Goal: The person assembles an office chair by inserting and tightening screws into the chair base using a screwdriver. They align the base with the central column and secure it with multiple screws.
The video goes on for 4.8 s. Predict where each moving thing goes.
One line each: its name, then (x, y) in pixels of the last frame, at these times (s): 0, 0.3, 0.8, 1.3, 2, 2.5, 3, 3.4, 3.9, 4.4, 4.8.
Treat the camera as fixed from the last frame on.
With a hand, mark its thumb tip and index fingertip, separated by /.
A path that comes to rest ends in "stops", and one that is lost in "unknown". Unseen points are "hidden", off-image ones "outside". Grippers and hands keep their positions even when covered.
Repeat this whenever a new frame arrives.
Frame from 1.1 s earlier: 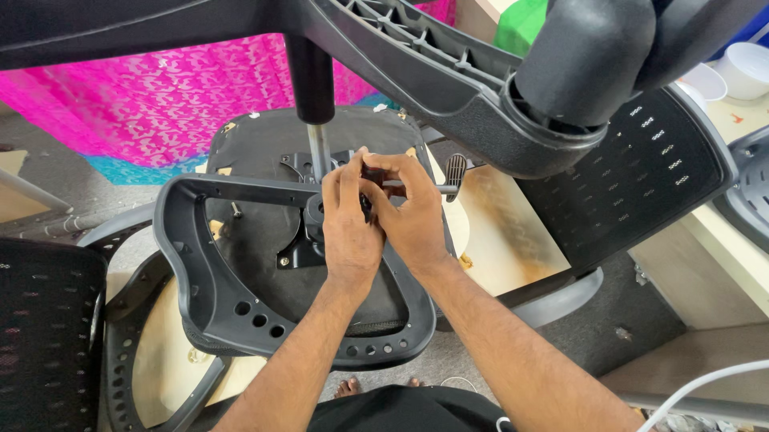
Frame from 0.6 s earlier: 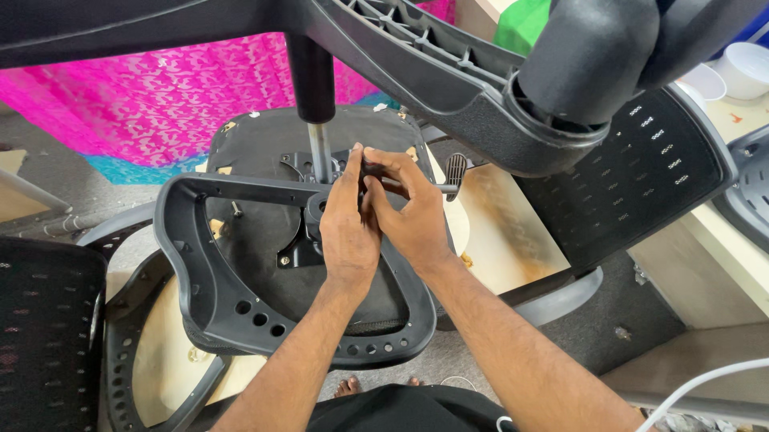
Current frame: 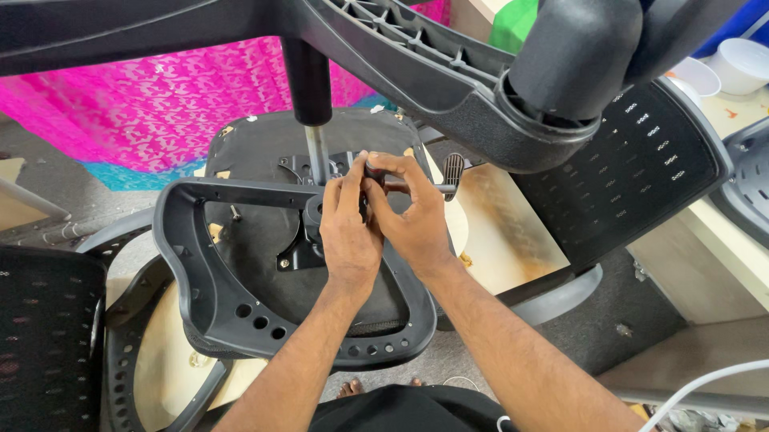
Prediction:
right hand: (369, 187)/(372, 163) (366, 186)/(366, 162) (356, 190)/(359, 166) (362, 186)/(363, 162) (365, 183)/(370, 159) (362, 188)/(373, 138) (355, 189)/(374, 144) (363, 193)/(370, 132) (356, 189)/(366, 151) (369, 194)/(378, 136) (370, 192)/(380, 149)

